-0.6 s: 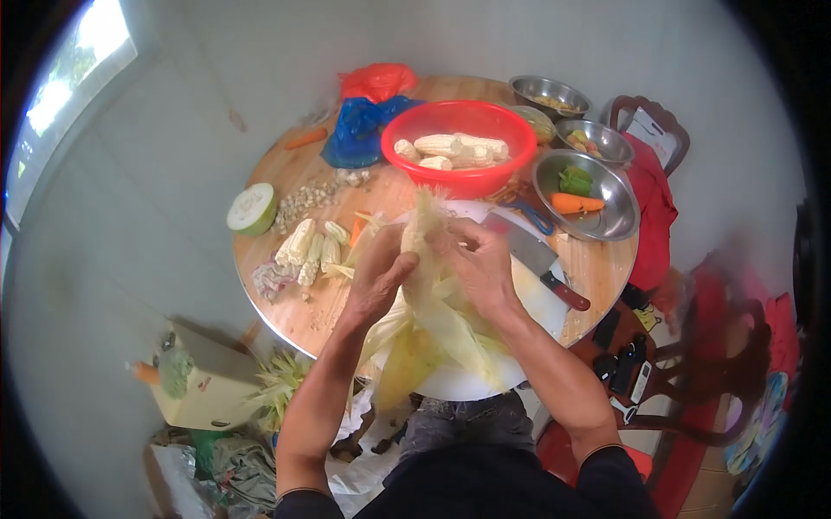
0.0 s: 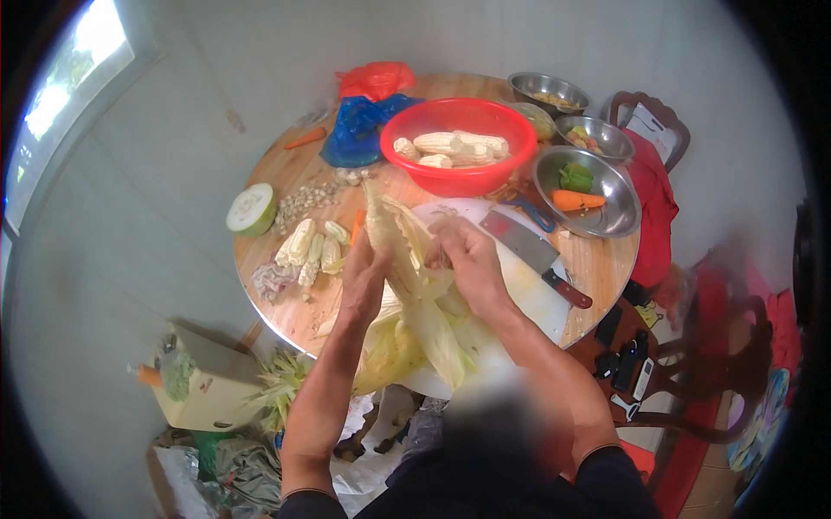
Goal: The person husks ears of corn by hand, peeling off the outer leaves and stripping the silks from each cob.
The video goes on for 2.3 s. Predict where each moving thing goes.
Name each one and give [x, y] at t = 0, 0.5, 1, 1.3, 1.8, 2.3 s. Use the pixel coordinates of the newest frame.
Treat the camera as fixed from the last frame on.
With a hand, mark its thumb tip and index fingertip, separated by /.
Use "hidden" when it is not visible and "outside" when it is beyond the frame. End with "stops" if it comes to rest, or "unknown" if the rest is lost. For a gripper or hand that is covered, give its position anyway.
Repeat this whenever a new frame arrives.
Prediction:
ear of corn with pale green husk: [390, 241] [395, 246] [356, 250] [366, 255] [374, 252] [381, 258]
left hand: [383, 238]/[392, 222] [391, 244]/[389, 221] [319, 237]/[336, 216] [346, 249]/[359, 228] [336, 232]/[355, 217] [341, 237]/[357, 221]
right hand: [447, 229]/[434, 236] [425, 292]/[436, 266] [429, 308]/[424, 305] [433, 311]/[438, 288] [414, 313]/[413, 295] [411, 320]/[403, 283]

